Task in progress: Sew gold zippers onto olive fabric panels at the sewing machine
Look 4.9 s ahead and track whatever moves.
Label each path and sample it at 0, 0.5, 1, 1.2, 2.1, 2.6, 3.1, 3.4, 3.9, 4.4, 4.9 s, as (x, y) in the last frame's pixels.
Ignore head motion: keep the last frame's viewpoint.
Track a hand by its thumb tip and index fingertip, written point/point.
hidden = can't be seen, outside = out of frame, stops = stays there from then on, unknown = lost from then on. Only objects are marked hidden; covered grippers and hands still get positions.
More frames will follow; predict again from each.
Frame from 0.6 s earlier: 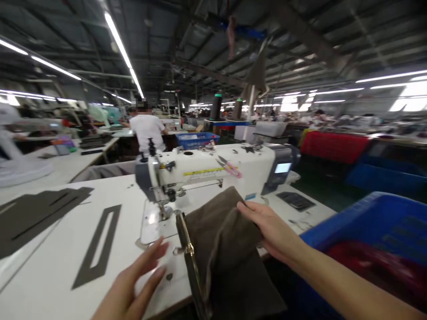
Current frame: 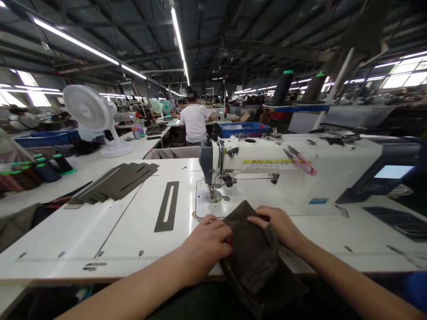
olive fabric panel with gold zipper: (255, 256) (250, 235) (269, 254) (254, 260) (248, 232) (248, 227) (248, 231) (250, 233) (248, 231) (247, 234) (249, 235)
olive slotted rectangular strip: (167, 204) (167, 204) (167, 204) (167, 204) (167, 204) (167, 204) (169, 199) (187, 237) (189, 236) (189, 231) (220, 241)
left hand: (228, 250)/(235, 252) (230, 249)/(232, 247) (228, 231)/(229, 235) (221, 253)/(221, 232) (235, 258)/(225, 208) (234, 254)/(224, 206) (194, 248)/(187, 207) (176, 285)/(196, 247) (177, 264)/(199, 227) (186, 213)/(197, 210) (214, 216)/(221, 213)
right hand: (249, 217)/(256, 227) (268, 203)/(254, 217) unknown

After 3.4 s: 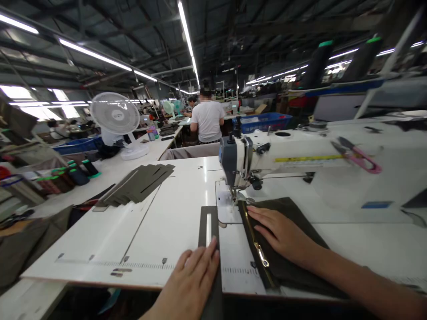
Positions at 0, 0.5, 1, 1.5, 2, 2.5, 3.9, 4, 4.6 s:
olive fabric panel with gold zipper: (287, 244) (284, 242) (282, 244) (285, 247) (280, 233) (280, 235) (273, 223) stops
olive slotted rectangular strip: (209, 242) (211, 242) (211, 235) (247, 248) (237, 242) (235, 244) (247, 234) (248, 235) (243, 231)
left hand: (203, 298)/(222, 257) (204, 277)/(225, 237) (208, 218)/(220, 215) (240, 222)/(248, 218) (241, 221)/(244, 215) (243, 220)/(247, 216) (237, 210)/(242, 209) stops
right hand: (257, 228)/(245, 214) (257, 229)/(246, 210) (256, 231)/(247, 213) (260, 232)/(245, 215) (249, 221)/(239, 203) (251, 225)/(245, 205) (254, 220)/(238, 203) (254, 220)/(239, 203) (251, 217)/(237, 202)

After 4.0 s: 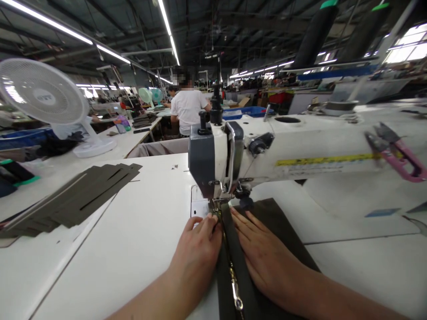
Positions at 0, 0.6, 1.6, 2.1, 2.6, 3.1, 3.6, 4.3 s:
olive fabric panel with gold zipper: (267, 256) (263, 251) (274, 260) (267, 237) (261, 220) (255, 214) (250, 219) (254, 220)
olive slotted rectangular strip: (231, 261) (227, 258) (227, 258) (225, 239) (223, 221) (221, 214) stops
left hand: (217, 235)/(223, 231) (216, 232)/(221, 230) (219, 258)/(226, 248) (225, 241)/(225, 232) (218, 227)/(222, 225) (210, 231)/(220, 223) (224, 258)/(228, 243) (222, 247)/(228, 249)
right hand: (239, 247)/(219, 223) (236, 243)/(217, 221) outside (237, 286)/(224, 283) (229, 254)/(224, 257) (229, 238)/(223, 238) (227, 208)/(224, 213) (231, 209)/(228, 212)

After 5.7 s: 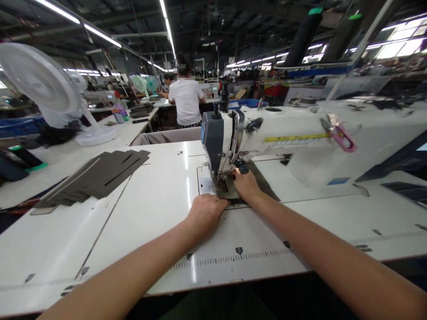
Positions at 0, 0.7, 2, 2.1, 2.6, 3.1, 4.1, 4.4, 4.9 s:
olive fabric panel with gold zipper: (250, 187) (249, 181) (244, 174) (245, 175) (244, 175) (244, 175) (261, 183) (255, 187) (253, 206)
olive slotted rectangular strip: (225, 186) (225, 187) (222, 178) (222, 179) (221, 182) (220, 181) (230, 179) (248, 173) (247, 186)
left hand: (223, 208)/(228, 209) (221, 209)/(225, 206) (219, 187)/(221, 190) (218, 188)/(220, 190) (218, 187)/(219, 191) (214, 188)/(218, 190) (238, 189)/(240, 207) (230, 201)/(226, 215) (272, 235)/(277, 221)

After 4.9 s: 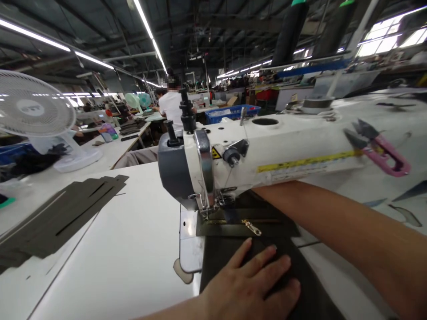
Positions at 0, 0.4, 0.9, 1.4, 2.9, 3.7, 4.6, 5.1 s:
olive fabric panel with gold zipper: (257, 258) (267, 269) (255, 262) (255, 267) (255, 254) outside (268, 269) (261, 284)
olive slotted rectangular strip: (246, 223) (245, 223) (250, 214) (250, 215) (246, 209) (243, 295) (267, 285) (219, 286)
left hand: outside/(297, 290) (254, 292)/(267, 283) (197, 227)/(204, 228) (203, 237)/(207, 234) (201, 225)/(202, 229) (218, 282)/(223, 285) (201, 278)/(210, 285) (204, 267)/(215, 256)

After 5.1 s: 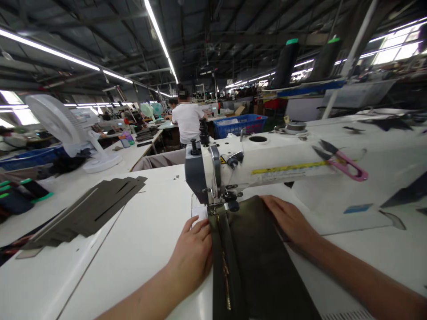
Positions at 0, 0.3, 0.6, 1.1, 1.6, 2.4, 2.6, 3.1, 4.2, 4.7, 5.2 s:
olive fabric panel with gold zipper: (257, 262) (258, 264) (263, 259) (254, 255) (255, 259) (250, 248) (250, 245) (249, 246) (254, 247) (248, 228) (245, 222)
olive slotted rectangular strip: (224, 262) (225, 261) (229, 261) (227, 262) (224, 267) (227, 260) (225, 258) (226, 257) (222, 249) (221, 235) (221, 227)
left hand: (212, 248)/(221, 241) (211, 253)/(223, 241) (217, 250)/(226, 238) (206, 246)/(221, 229) (206, 243)/(222, 235) (211, 239)/(222, 230) (205, 244)/(222, 230) (206, 252)/(223, 240) (213, 256)/(225, 246) (213, 236)/(224, 231) (208, 233)/(219, 227)
right hand: (260, 199)/(251, 205) (251, 202)/(253, 203) (255, 198)/(259, 202) (228, 238)/(218, 220) (223, 236)/(218, 218) (228, 255)/(218, 238) (226, 249)/(220, 239) (228, 242)/(220, 241) (241, 286)/(223, 277) (235, 257)/(219, 252) (223, 228)/(220, 222)

